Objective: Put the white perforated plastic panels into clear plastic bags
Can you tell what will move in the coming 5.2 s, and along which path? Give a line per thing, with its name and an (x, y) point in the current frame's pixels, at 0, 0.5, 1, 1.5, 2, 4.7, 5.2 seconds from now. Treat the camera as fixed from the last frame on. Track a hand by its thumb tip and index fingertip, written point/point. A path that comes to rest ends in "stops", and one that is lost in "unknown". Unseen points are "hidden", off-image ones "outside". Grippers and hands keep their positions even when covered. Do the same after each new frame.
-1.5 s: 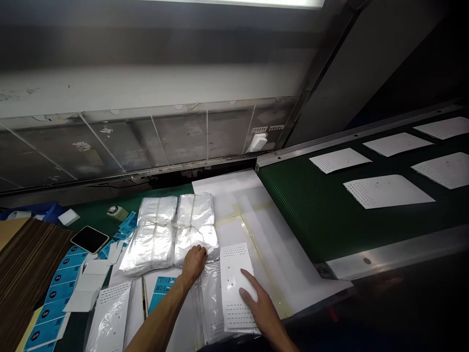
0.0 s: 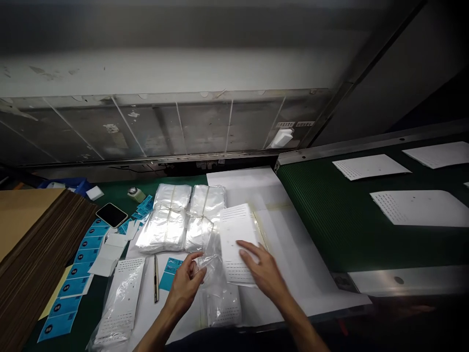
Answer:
white perforated panel pair: (239, 244) (232, 302) (221, 303) (214, 285) (207, 269) hidden hidden
clear plastic bag: (213, 269) (226, 246) (220, 270) (218, 281) (215, 297) hidden hidden
white perforated panel: (370, 166) (370, 166) (370, 166) (370, 166) (370, 166) (335, 151) (211, 317)
white perforated panel: (419, 207) (419, 207) (419, 207) (419, 207) (419, 207) (206, 276) (215, 322)
left hand: (209, 267)/(206, 256) (203, 256)/(209, 248) (200, 289)/(207, 277) unknown
right hand: (247, 251)/(241, 243) (249, 312)/(237, 304) (244, 292)/(242, 300) unknown

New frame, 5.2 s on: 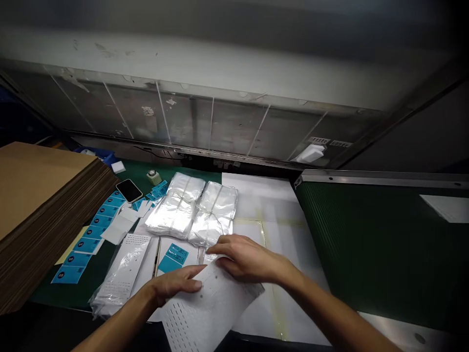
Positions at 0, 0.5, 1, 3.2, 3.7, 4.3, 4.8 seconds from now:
white perforated panel: (211, 308) (240, 285) (253, 295) hidden (229, 247) (210, 243) (211, 257)
clear plastic bag: hidden hidden (215, 218) (210, 210) (209, 225) (206, 266) (161, 216)
left hand: (203, 283)/(220, 274) (220, 260)/(224, 261) (221, 242)/(219, 238) (213, 236)/(213, 228) (198, 225)/(200, 223) (203, 239)/(207, 239) (147, 224)/(150, 222)
right hand: (223, 260)/(206, 254) (249, 281)/(254, 272) (263, 291)/(273, 281) unknown

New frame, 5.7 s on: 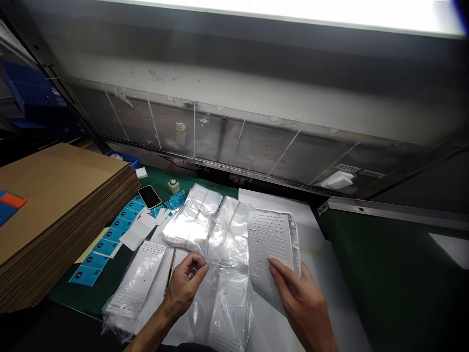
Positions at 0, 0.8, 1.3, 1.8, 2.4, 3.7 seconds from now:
white perforated panel: (272, 256) (218, 275) (223, 269) (233, 268) (271, 299) (240, 323)
clear plastic bag: (218, 279) (207, 320) (218, 307) (217, 286) (213, 274) (233, 284)
left hand: (208, 265)/(205, 267) (212, 274)/(213, 280) (212, 272)/(211, 276) (214, 276)/(210, 286) (210, 260)/(211, 256) (207, 266)/(209, 255)
right hand: (276, 274)/(270, 261) (218, 282)/(214, 286) (227, 284)/(221, 287) (240, 279)/(234, 281) (289, 288)/(279, 291) (250, 316)/(244, 311)

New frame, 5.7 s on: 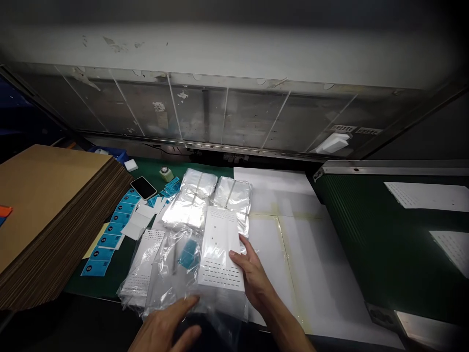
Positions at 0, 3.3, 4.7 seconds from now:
white perforated panel pair: (429, 196) (341, 225) (199, 316)
right hand: (231, 252)/(237, 237) (347, 226)/(332, 221) (234, 283)/(223, 273)

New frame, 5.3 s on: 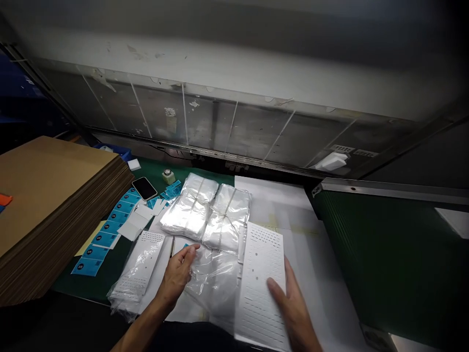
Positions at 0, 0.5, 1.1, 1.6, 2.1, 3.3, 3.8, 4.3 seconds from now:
white perforated panel pair: (262, 286) (255, 266) (231, 256) (261, 261) (217, 303) (225, 298) (222, 274) (220, 254)
clear plastic bag: (214, 274) (213, 261) (221, 264) (228, 271) (247, 253) (232, 252) (228, 268) (224, 288)
left hand: (196, 246)/(199, 245) (194, 250)/(200, 248) (216, 262)/(210, 270) (217, 266)/(216, 256) (229, 247)/(230, 245) (203, 276)/(204, 270) unknown
right hand: (271, 272)/(280, 256) (257, 284)/(250, 270) (228, 271)/(225, 269) (262, 260)/(254, 258) (257, 338)/(245, 330) (254, 305)/(249, 288) unknown

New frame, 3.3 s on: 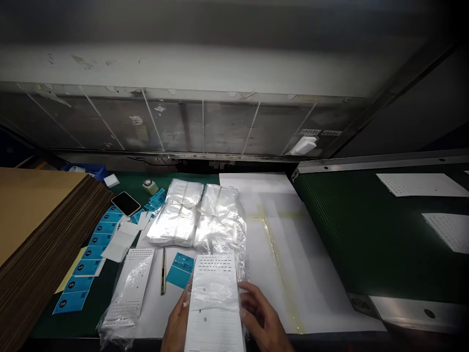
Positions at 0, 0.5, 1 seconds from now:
white perforated panel pair: (215, 303) (210, 279) (206, 258)
clear plastic bag: (218, 254) (215, 272) (211, 295)

